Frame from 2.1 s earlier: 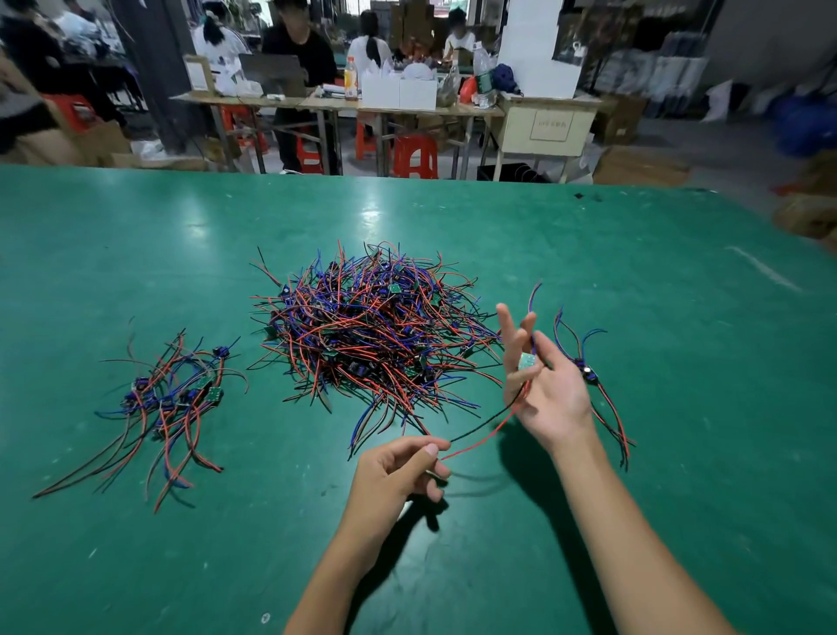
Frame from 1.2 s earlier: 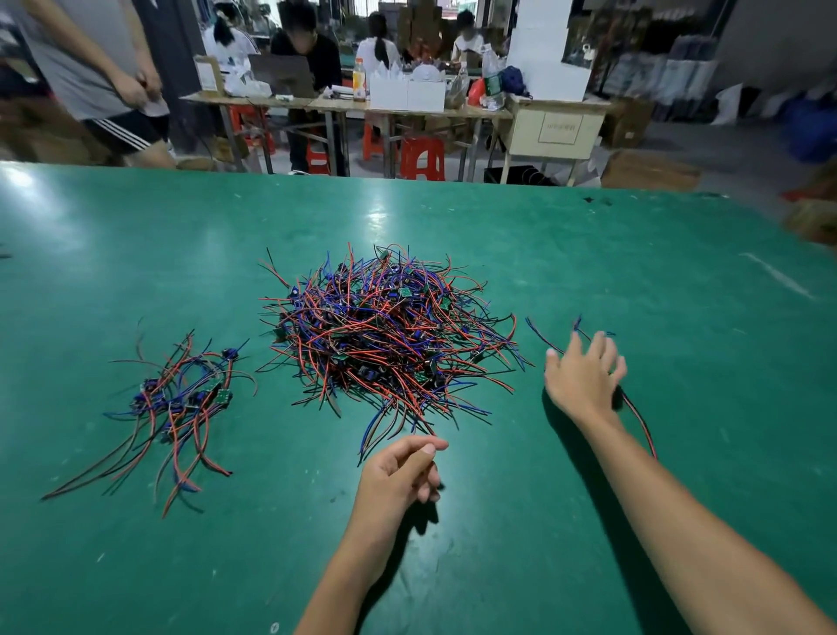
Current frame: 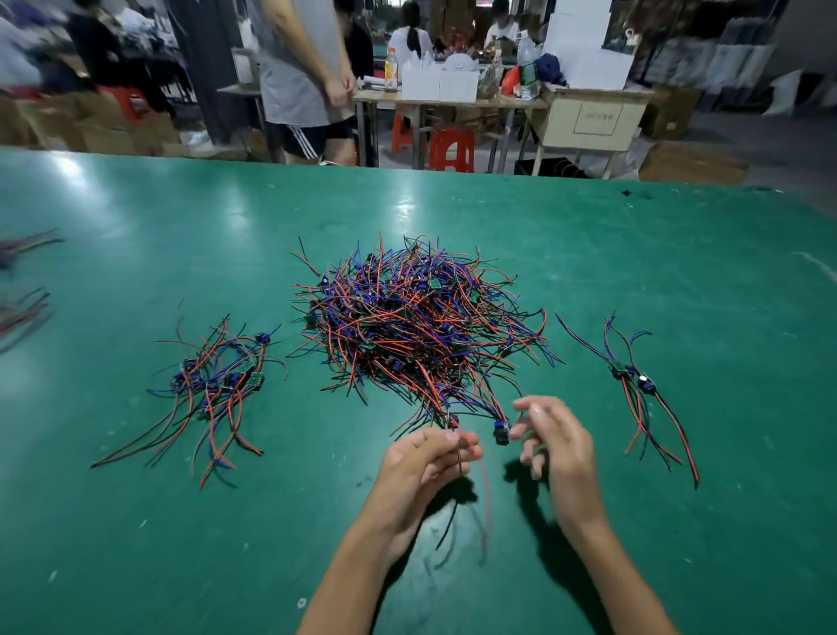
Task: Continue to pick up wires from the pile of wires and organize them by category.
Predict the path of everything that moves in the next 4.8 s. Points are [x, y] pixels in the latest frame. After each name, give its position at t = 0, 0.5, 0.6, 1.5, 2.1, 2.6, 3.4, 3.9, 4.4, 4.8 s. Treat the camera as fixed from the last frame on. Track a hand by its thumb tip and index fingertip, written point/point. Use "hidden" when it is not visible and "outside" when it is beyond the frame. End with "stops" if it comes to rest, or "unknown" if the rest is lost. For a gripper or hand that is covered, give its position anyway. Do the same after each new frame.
small circuit board with red, black and blue leads: [454, 429] [502, 436] [508, 432] [494, 459] [477, 474] [475, 480] [471, 492] [422, 424] [442, 415] [456, 426]
left hand: [459, 438]/[466, 441] [488, 474]/[462, 454] [486, 468]/[466, 449] [489, 457]/[488, 445] [476, 456]/[486, 453] [474, 462]/[479, 477] [483, 470]/[481, 480] [419, 415]/[428, 407] [429, 421]/[428, 410] [442, 431]/[428, 416]
right hand: [536, 407]/[514, 406] [509, 414]/[489, 408] [526, 413]/[503, 408] [498, 436]/[497, 401] [477, 434]/[464, 434] [475, 433]/[454, 442] [518, 391]/[493, 388] [432, 478]/[441, 442] [471, 440]/[454, 442] [474, 427]/[464, 435]

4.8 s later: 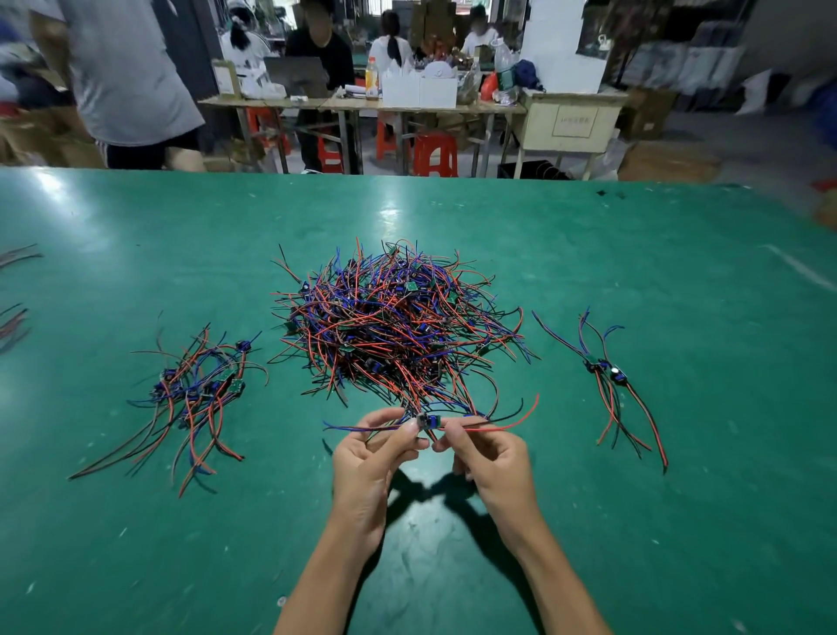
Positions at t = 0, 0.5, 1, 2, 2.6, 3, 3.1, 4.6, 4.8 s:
small circuit board with red, black and blue leads: [429, 422] [480, 408] [466, 433] [451, 474] [434, 495] [435, 474] [462, 441] [481, 428] [485, 432]
left hand: [416, 428]/[403, 414] [435, 444]/[432, 419] [462, 468]/[463, 429] [454, 444]/[464, 446] [459, 465]/[444, 475] [456, 448]/[466, 467] [459, 466]/[469, 457] [427, 447]/[426, 423] [428, 451]/[427, 421]
right hand: [446, 421]/[437, 430] [494, 404]/[478, 411] [481, 419]/[469, 424] [456, 435]/[435, 440] [484, 381]/[466, 379] [468, 400]/[451, 408] [488, 394]/[474, 402] [517, 402]/[514, 388] [523, 403]/[521, 395]

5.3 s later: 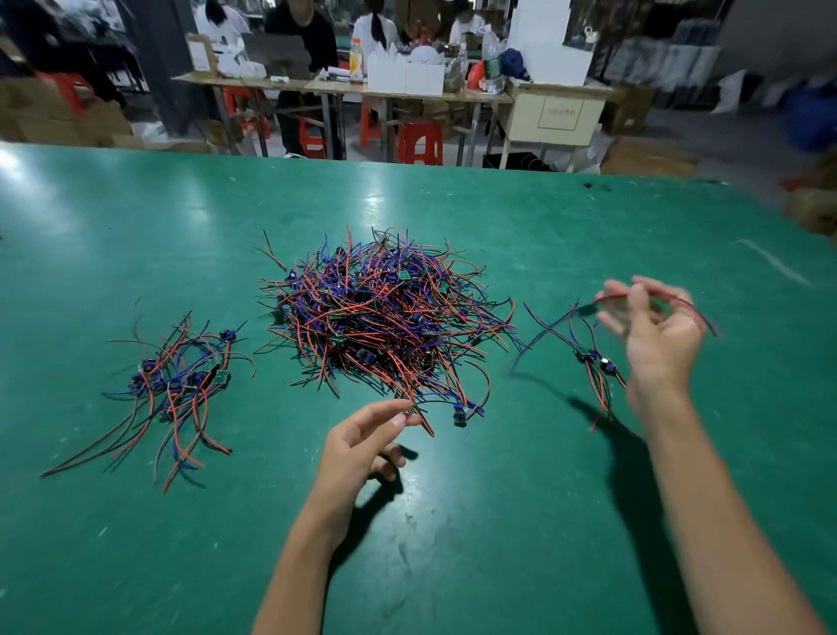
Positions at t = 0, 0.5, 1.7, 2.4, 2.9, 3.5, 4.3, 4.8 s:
small circuit board with red, black and blue leads: [587, 309] [586, 364] stops
small circuit board with red and black leads: [460, 415] [460, 415] [458, 457] [463, 457] [440, 439] [190, 367] hidden hidden
left hand: [404, 422]/[412, 408] [397, 417]/[412, 411] [448, 431]/[458, 429] [454, 445]/[455, 421] [423, 419]/[426, 412] [203, 360]/[191, 374] [363, 408]/[369, 408] [350, 387]/[355, 395]
right hand: [634, 284]/[638, 284] [618, 423]/[574, 379] [438, 468]/[453, 440] [444, 472]/[464, 415] [458, 458]/[466, 435] [456, 453]/[447, 443] [465, 446]/[461, 425] [462, 448]/[462, 424]

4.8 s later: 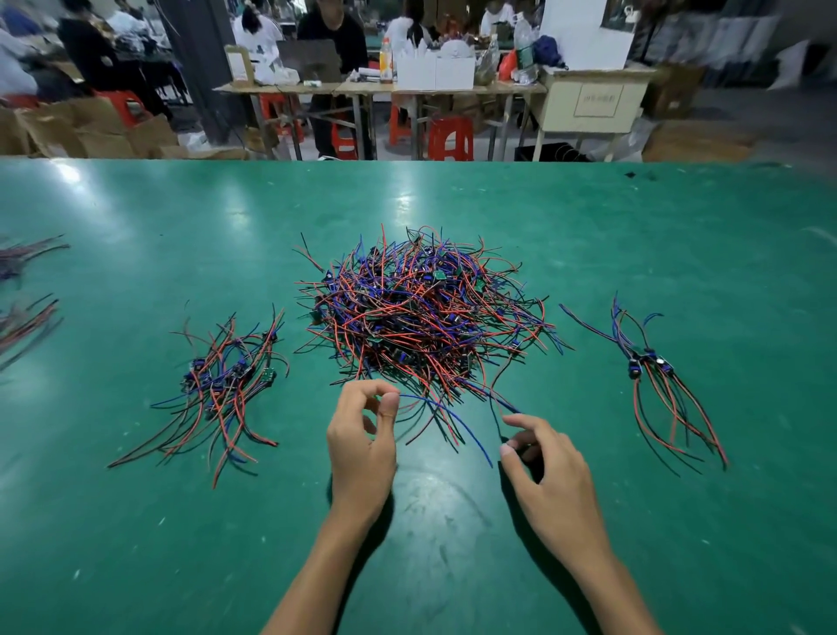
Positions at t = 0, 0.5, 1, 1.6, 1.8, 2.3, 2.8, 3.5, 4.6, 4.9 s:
loose blue wire: [451, 415] [216, 399] hidden hidden hidden hidden hidden hidden hidden hidden
short curved blue wire: hidden hidden hidden [373, 374] [306, 375] [299, 367] [291, 358] stops
small circuit board with red, black and brown leads: hidden [515, 355] [515, 355] [515, 355] [516, 356] [516, 372] [488, 420] [504, 425] [219, 377] hidden
left hand: [389, 389]/[394, 396] [253, 386]/[248, 375] [451, 434]/[464, 421] [365, 370]/[378, 355] [323, 369]/[316, 356] [264, 388]/[251, 367] [481, 437]/[486, 438] [482, 445]/[496, 443] [261, 372]/[245, 363] [385, 385]/[390, 383]
right hand: [502, 452]/[503, 427] [505, 454]/[510, 453] [504, 430]/[522, 449] [518, 425]/[519, 447] [514, 427]/[514, 449] [509, 432]/[506, 450] [460, 516]/[466, 521] [539, 428]/[528, 426] [482, 444]/[483, 450] [500, 400]/[505, 394]

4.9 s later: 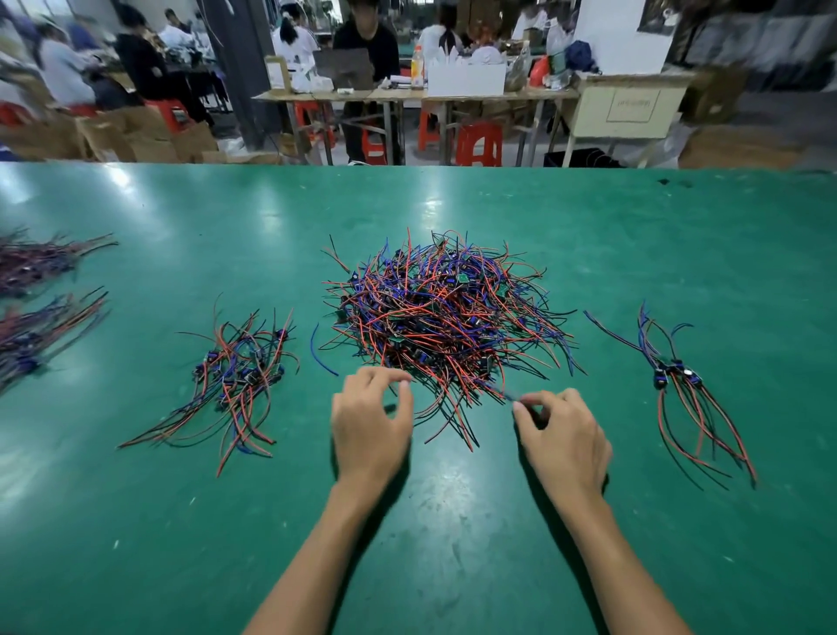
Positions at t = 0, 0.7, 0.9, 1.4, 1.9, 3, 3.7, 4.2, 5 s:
small circuit board with red, black, blue and brown leads: [464, 376] [477, 434] [484, 445] [505, 462] [508, 440] [558, 419] [522, 438] [508, 455] [503, 455]
left hand: [404, 383]/[410, 381] [481, 445]/[485, 430] [494, 453]/[493, 439] [519, 470]/[502, 454] [510, 444]/[500, 423] [464, 422]/[472, 416] [523, 433]/[537, 425] [521, 432]/[521, 446] [518, 434]/[518, 445]
right hand: [518, 404]/[524, 398] [519, 480]/[515, 471] [537, 475]/[536, 464] [632, 443]/[638, 439] [543, 434]/[519, 441] [577, 419]/[574, 412] [527, 418]/[517, 418] [540, 413]/[535, 423] [531, 411]/[546, 428]

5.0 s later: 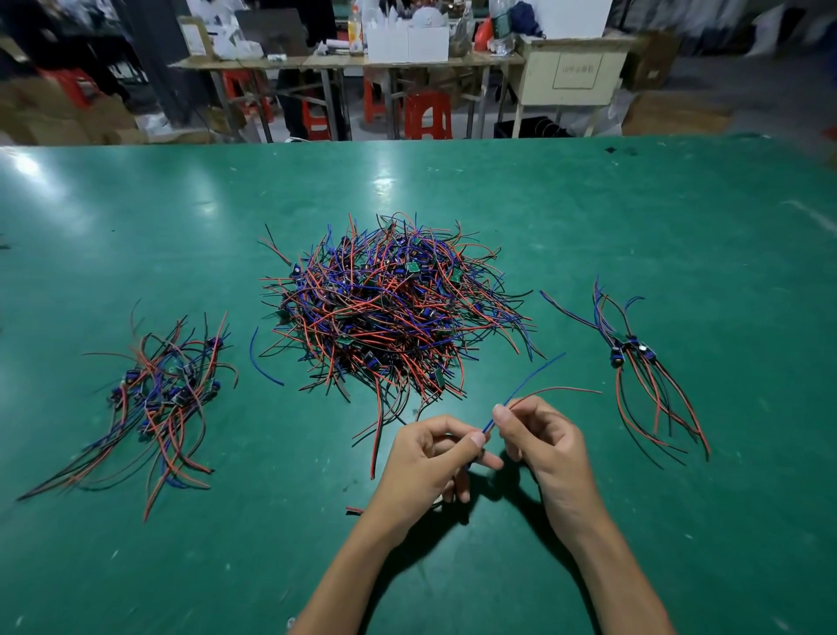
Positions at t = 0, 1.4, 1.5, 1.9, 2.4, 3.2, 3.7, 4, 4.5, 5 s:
small circuit board with red, black, blue and brown leads: [464, 461] [469, 466] [468, 467] [472, 473] [443, 372] [479, 406] [473, 446] [481, 456] [470, 475] [462, 488]
left hand: [479, 435]/[480, 446] [484, 442]/[496, 468] [485, 441]/[498, 469] [494, 455]/[504, 483] [436, 351]/[455, 348] [469, 418]/[458, 405] [471, 421]/[488, 429] [483, 431]/[494, 435] [481, 445]/[477, 462] [481, 468]/[471, 477]
right hand: [490, 412]/[506, 427] [531, 387]/[506, 388] [534, 388]/[510, 386] [570, 390]/[543, 384] [449, 420]/[452, 407] [503, 394]/[483, 415] [490, 412]/[478, 432] [487, 411]/[479, 416] [471, 416]/[456, 428] [517, 381]/[501, 382]

